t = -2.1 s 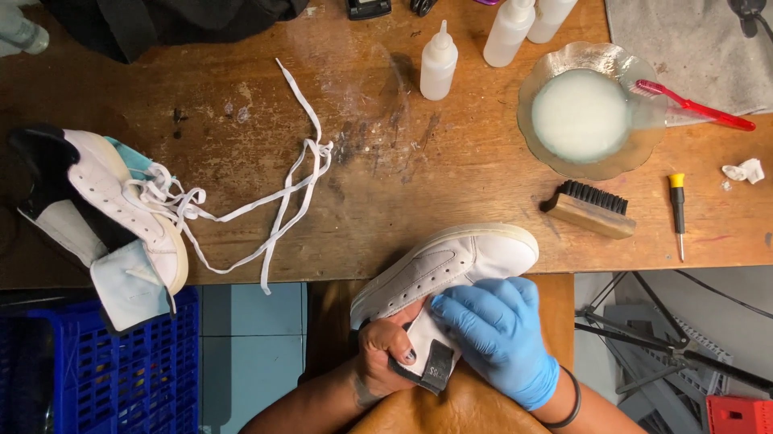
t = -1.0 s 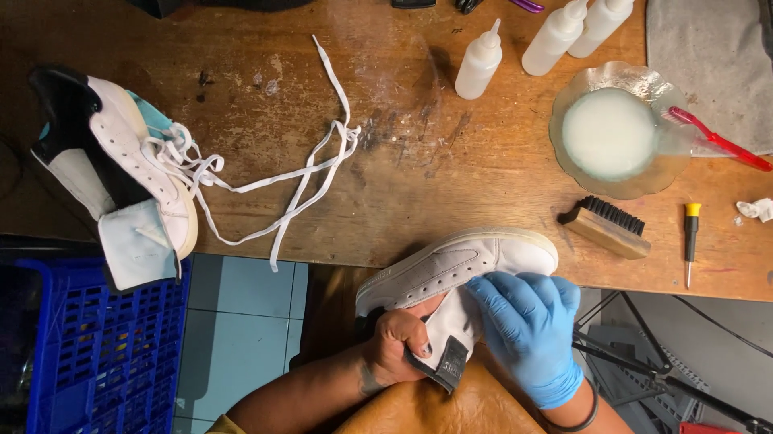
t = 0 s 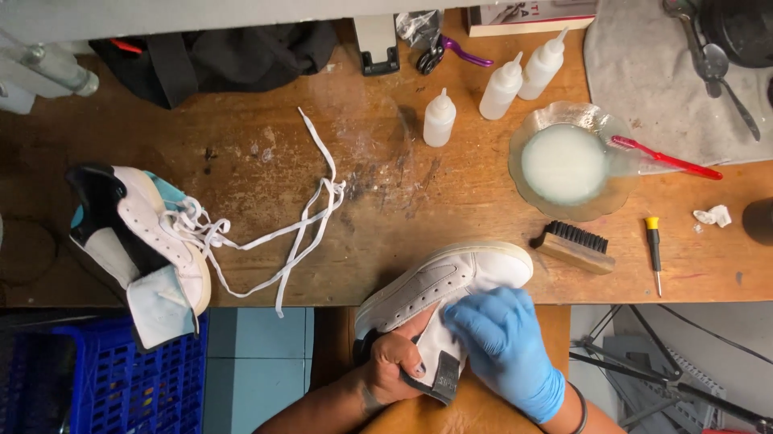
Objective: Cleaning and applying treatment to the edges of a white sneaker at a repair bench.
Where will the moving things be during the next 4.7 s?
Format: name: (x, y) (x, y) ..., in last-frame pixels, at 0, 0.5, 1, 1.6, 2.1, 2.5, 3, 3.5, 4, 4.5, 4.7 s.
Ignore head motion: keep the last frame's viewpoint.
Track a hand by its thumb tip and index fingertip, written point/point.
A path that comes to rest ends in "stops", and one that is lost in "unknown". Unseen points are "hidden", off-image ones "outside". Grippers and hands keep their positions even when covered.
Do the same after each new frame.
white unlaced sneaker: (435, 299) (439, 287) (443, 290) (460, 285) (458, 287) (462, 282) (453, 284) (453, 286) stops
left hand: (417, 364)/(475, 294) (419, 345)/(465, 285) (416, 345)/(463, 281) (428, 299)/(480, 269) (448, 322)/(472, 279) (430, 301)/(459, 279) (444, 328)/(456, 306) (448, 337)/(472, 296) (440, 355)/(468, 305) (442, 350)/(464, 306) (440, 356)/(467, 321)
right hand: (464, 315)/(453, 311) (465, 296)/(452, 290) (486, 299)/(472, 291) (482, 302)/(469, 295) (495, 301)/(481, 284) (484, 300)/(478, 283) (483, 289)/(476, 277) (491, 290)/(473, 282) (480, 286)/(473, 281) (470, 288)/(467, 279) (477, 290)/(468, 280)

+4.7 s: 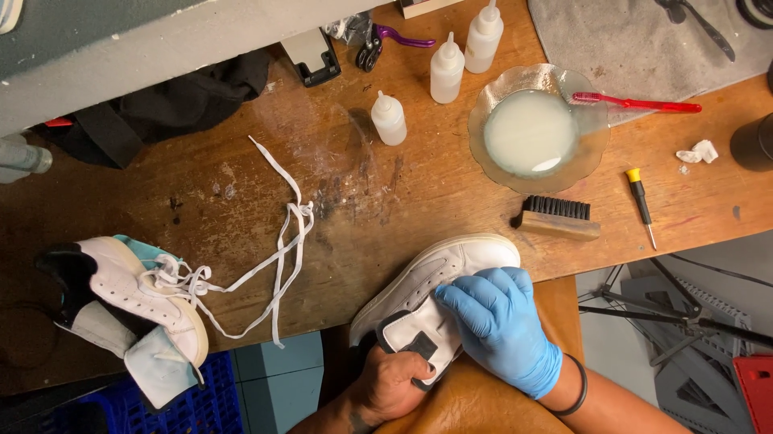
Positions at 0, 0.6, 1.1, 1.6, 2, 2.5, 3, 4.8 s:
white unlaced sneaker: (428, 297) (430, 298) (432, 301) (430, 298) (431, 296) (429, 293) (413, 277) hidden
small white cotton wad: hidden (461, 289) (468, 278) (461, 289) (438, 307) (447, 311) (467, 213) hidden
small translucent squeeze bottle: (388, 119) (388, 119) (388, 119) (388, 119) (388, 119) (388, 119) (388, 119) (370, 126)
left hand: (431, 368)/(453, 324) (419, 348)/(440, 299) (424, 344)/(434, 301) (419, 354)/(431, 306) (419, 355)/(430, 299) (418, 343)/(426, 296) (404, 297)/(409, 271) unknown
right hand: (455, 293)/(443, 286) (472, 295)/(467, 287) (473, 285)/(474, 279) (471, 295)/(465, 292) (467, 303)/(447, 300) (473, 306)/(456, 302) (479, 209)/(463, 214) (382, 88)/(380, 84)

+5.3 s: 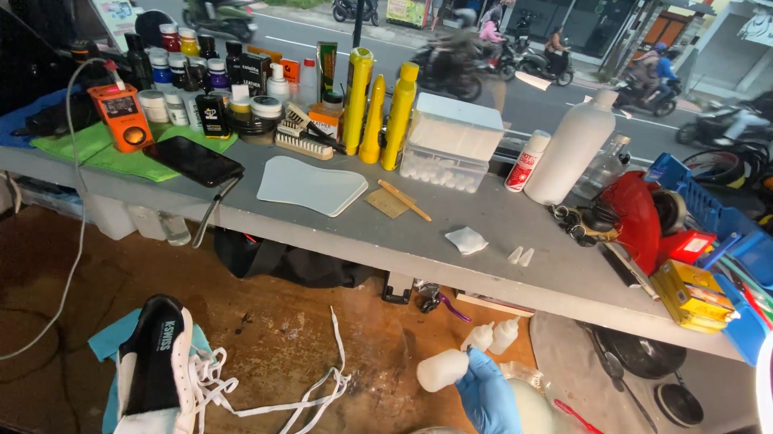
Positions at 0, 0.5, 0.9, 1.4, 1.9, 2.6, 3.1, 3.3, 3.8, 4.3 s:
small translucent squeeze bottle: (442, 369) (426, 370) (440, 378) (441, 362) stops
right hand: (472, 352)/(468, 346) (458, 342)/(458, 343) (458, 364)/(458, 357) outside outside outside outside outside outside outside

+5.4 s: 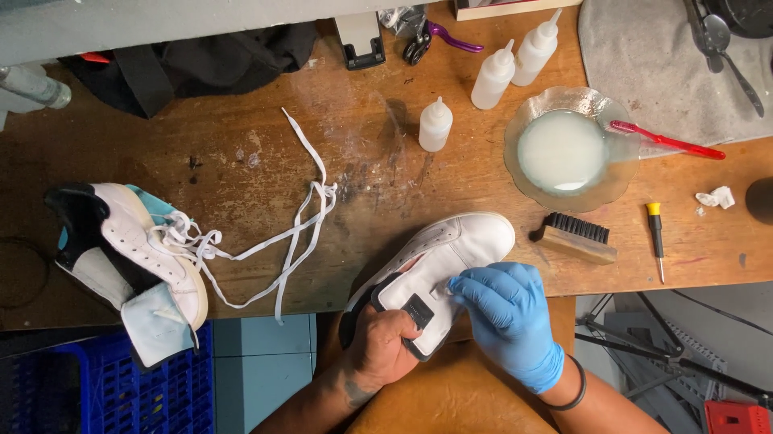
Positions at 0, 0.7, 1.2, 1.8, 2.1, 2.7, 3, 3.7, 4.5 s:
small white cotton wad: (447, 288) (440, 286) (454, 280) (481, 275) (454, 303) (466, 279) (477, 273) stops
left hand: (419, 328)/(435, 261) (419, 334)/(435, 269) (416, 336)/(434, 271) (412, 318)/(433, 283) (409, 321)/(428, 283) (408, 324)/(426, 282) (408, 324)/(427, 281) (403, 320)/(423, 284) (398, 334)/(427, 295)
right hand: (466, 283)/(456, 280) (461, 278)/(449, 277) (470, 275)/(458, 278) (489, 276)/(487, 270) (477, 297)/(460, 294) (488, 284)/(465, 285) (502, 278)/(481, 275) (487, 299)/(467, 291) (484, 285)/(482, 274)

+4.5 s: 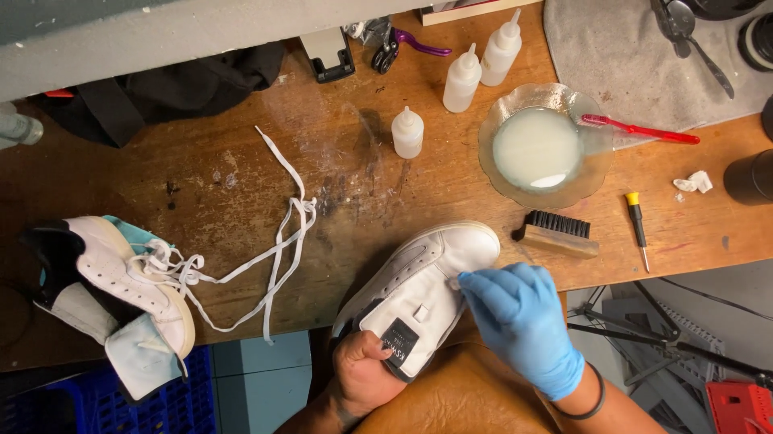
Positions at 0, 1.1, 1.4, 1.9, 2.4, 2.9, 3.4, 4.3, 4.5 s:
small white cotton wad: (455, 283) hidden hidden hidden hidden hidden hidden (398, 318) (395, 318)
left hand: (384, 346)/(413, 303) (404, 356)/(382, 367) (397, 352)/(403, 342) (399, 349)/(405, 349) (405, 352)/(386, 369) (391, 355)/(388, 366) (402, 355)/(384, 371) (397, 351)/(388, 371) (397, 349)/(388, 365)
right hand: (466, 291)/(462, 280) (448, 288)/(441, 276) (429, 300)/(419, 289) (435, 289)/(431, 278) (433, 310)/(419, 303) (437, 286)/(434, 275) (432, 283)/(431, 276) (435, 313)/(407, 310) (432, 290)/(421, 287)

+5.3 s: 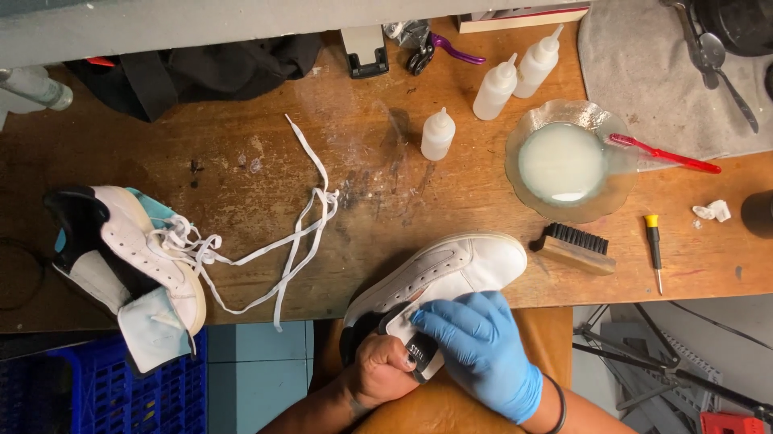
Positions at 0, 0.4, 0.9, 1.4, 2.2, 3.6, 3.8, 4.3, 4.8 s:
small white cotton wad: (411, 315) (434, 301) (462, 285) (442, 308) (454, 294) hidden (446, 299) (463, 280) hidden
left hand: (409, 354)/(411, 352) (429, 362)/(405, 372) (441, 344)/(412, 308) (400, 304)/(435, 287) (441, 322)/(449, 306) (442, 347)/(454, 286) (444, 347)/(453, 281) (437, 345)/(451, 282) (435, 347)/(454, 278)
right hand: (438, 320)/(423, 309) (450, 307)/(436, 299) (466, 294)/(464, 281) (471, 311)/(451, 304) (472, 300)/(458, 290) (477, 293)/(477, 281) (461, 309)/(460, 300) (472, 293)/(470, 275) (449, 310)/(442, 293)

